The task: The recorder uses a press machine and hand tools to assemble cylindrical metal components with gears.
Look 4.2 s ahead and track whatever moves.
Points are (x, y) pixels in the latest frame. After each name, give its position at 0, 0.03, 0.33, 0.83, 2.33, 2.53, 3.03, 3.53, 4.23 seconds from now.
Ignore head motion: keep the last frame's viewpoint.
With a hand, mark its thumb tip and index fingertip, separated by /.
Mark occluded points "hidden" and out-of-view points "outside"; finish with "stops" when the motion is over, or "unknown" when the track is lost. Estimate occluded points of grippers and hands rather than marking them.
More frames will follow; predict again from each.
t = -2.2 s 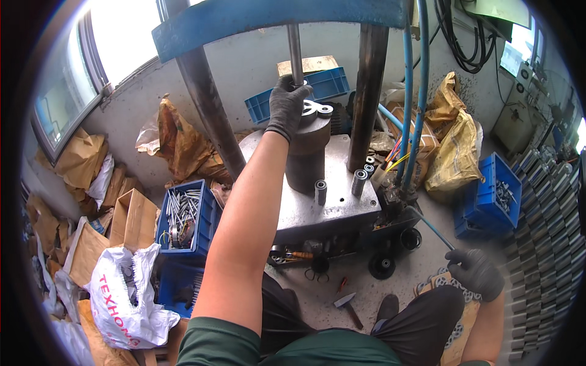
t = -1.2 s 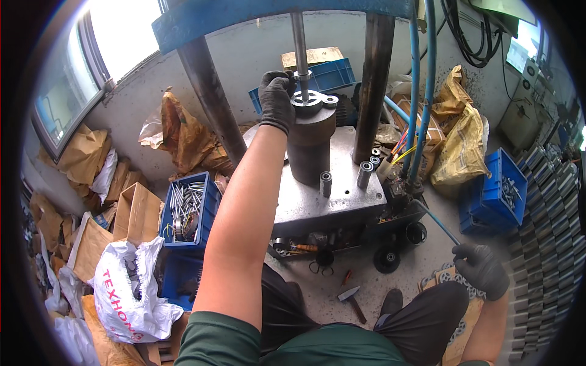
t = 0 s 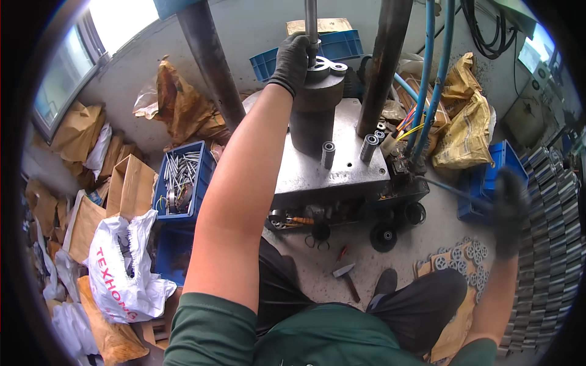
blue press lever with ball knob: (461, 193) (462, 187) (459, 168) (443, 218) (445, 213) (445, 210) (444, 210) (458, 200) (467, 159)
steel shaft with spoked gear: (317, 65) (316, 65) (313, 66) (319, 64) (316, 68) (316, 68) (314, 68) (318, 67) (304, 63)
left hand: (302, 40)/(312, 39) (304, 41)/(314, 41) (301, 41)/(305, 37) (307, 35)/(317, 39) (305, 40)/(314, 43) (305, 40)/(313, 43) (305, 39)/(313, 44) (296, 44)/(306, 47) (283, 37)/(298, 40)
right hand: (490, 190)/(492, 180) (500, 169)/(503, 158) (503, 126)/(504, 116) (452, 263)/(450, 255) (459, 253)/(456, 244) (460, 250)/(456, 241) (460, 251)/(455, 242) (485, 202)/(486, 193) (487, 108)/(488, 108)

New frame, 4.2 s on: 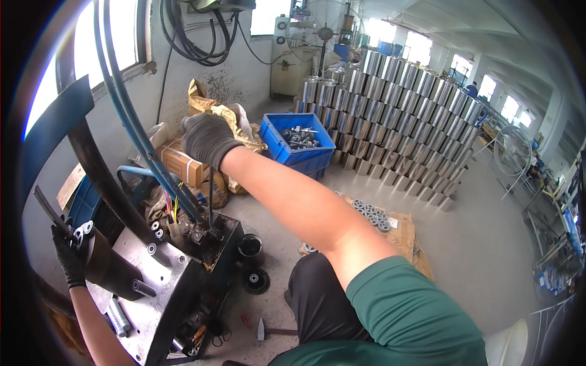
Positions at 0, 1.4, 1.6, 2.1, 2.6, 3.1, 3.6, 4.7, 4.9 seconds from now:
blue press lever with ball knob: (211, 188) (231, 231) stops
steel shaft with spoked gear: (77, 236) (70, 248) stops
left hand: (55, 226)/(63, 218) (137, 295)/(129, 291) (136, 297)/(128, 292) (129, 297)/(121, 291) (134, 302)/(127, 300) (136, 304)/(127, 301) (132, 304)/(126, 301) (143, 292)/(139, 285) (140, 294)/(136, 288)
right hand: (187, 134)/(191, 132) (183, 262)/(135, 175) (165, 271)/(117, 179) (123, 265)/(76, 171) unknown

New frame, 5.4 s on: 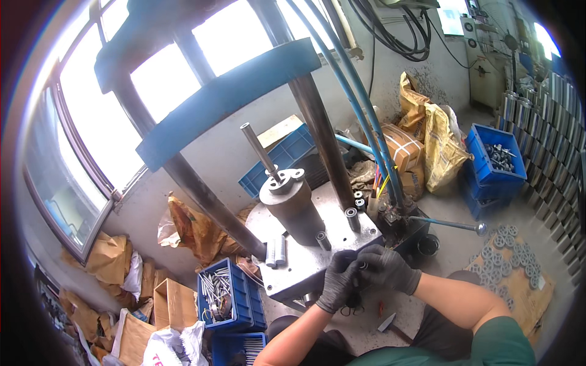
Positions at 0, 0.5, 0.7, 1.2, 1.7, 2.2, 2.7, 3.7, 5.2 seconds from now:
blue press lever with ball knob: (449, 223) (449, 223) (449, 223) (449, 223) (449, 223) (449, 223) (449, 223) (449, 223) (427, 210)
steel shaft with spoked gear: (279, 181) (279, 181) (279, 181) (279, 181) (279, 181) (285, 178) (288, 177) (270, 178) (272, 164)
long steel sleeve tube: (258, 148) (258, 148) (258, 148) (258, 148) (258, 148) (261, 146) (270, 144) (235, 182) (232, 151)
thick steel spacer ring: (298, 174) (298, 174) (298, 174) (298, 174) (298, 174) (298, 174) (291, 176) (286, 176) (285, 182)
left hand: (358, 261)/(353, 253) (244, 265)/(160, 143) (238, 206)/(167, 110) (191, 231)/(86, 212) unknown
right hand: (364, 273)/(360, 258) (372, 249)/(374, 241) (376, 242)/(377, 234) (382, 254)/(385, 245) (383, 243)/(384, 233) (381, 252)/(382, 243) (308, 183)/(308, 175) (295, 179)/(295, 168) (440, 172)/(441, 170)

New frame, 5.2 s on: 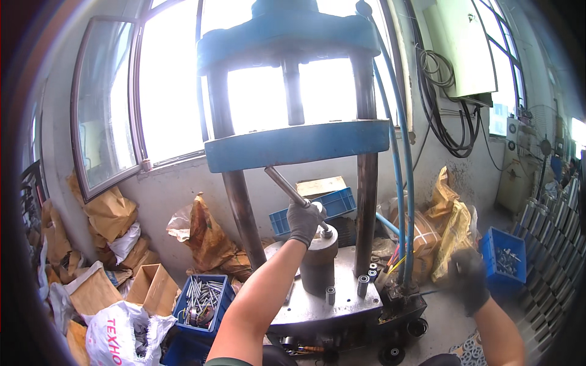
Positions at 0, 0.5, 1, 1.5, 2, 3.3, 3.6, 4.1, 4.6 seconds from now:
blue press lever with ball knob: (434, 291) (433, 271) (436, 274) (445, 300) (433, 304) (440, 317) (437, 282) (439, 318) (440, 318)
steel shaft with spoked gear: (316, 212) (321, 211) (330, 206) (337, 205) (328, 205) stops
long steel sleeve tube: (287, 187) (294, 180) (322, 163) (329, 161) (321, 162) stops
left hand: (318, 204)/(311, 202) (321, 202)/(315, 197) (333, 198)/(325, 192) (340, 197)/(330, 190) (333, 196)/(324, 190) stops
right hand: (454, 262)/(455, 261) (442, 222)/(444, 202) (448, 224)/(447, 220) (460, 287)/(462, 278) (451, 321)/(445, 311) (449, 344)/(446, 340) (458, 240)/(458, 224) (449, 348)/(447, 343) (450, 347)/(448, 342)

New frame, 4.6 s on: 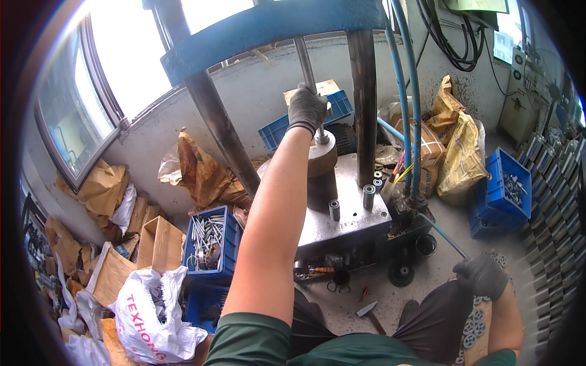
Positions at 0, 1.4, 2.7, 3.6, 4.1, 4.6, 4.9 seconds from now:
blue press lever with ball knob: (447, 238) (444, 234) (442, 225) (457, 224) stops
steel shaft with spoked gear: (320, 111) (317, 111) (339, 242) (367, 288) (496, 300) outside hidden
long steel sleeve tube: (306, 66) (303, 66) (308, 212) stops
left hand: (323, 101)/(313, 93) (319, 99)/(312, 96) (329, 226)/(337, 221) (362, 277)/(364, 265) (363, 275)/(367, 268) (356, 295)/(364, 292) (352, 298)/(361, 294)
right hand: (462, 275)/(460, 269) (462, 271)/(460, 266) (453, 250)/(453, 245) (382, 265)/(363, 276) (505, 304)/(495, 302) outside unknown

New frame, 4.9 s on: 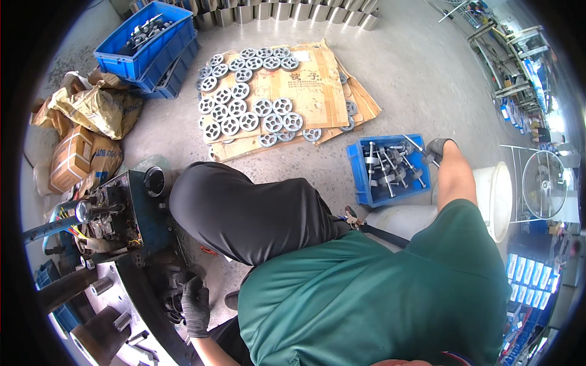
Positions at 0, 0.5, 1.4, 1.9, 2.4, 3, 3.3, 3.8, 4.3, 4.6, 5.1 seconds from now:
thin steel rod: hidden hidden hidden hidden hidden (284, 334) outside (121, 308) (117, 298) (114, 281) (242, 106)
left hand: (203, 292)/(199, 281) (190, 296)/(183, 286) (291, 328)/(292, 328) (293, 328)/(298, 328) (293, 322)/(295, 326) (295, 334)/(296, 333) outside (132, 316)/(132, 306) (137, 302)/(133, 300) (141, 297)/(134, 298) (153, 303)/(143, 297)
right hand: (426, 155)/(427, 158) (374, 104)/(375, 101) (156, 231)/(149, 234) (154, 217)/(149, 215) (154, 233)/(149, 228) (105, 285)/(94, 283) (101, 280)/(90, 277) (93, 292)/(91, 290) (94, 282)/(91, 283) (119, 301)/(127, 300) (233, 105)/(240, 109)

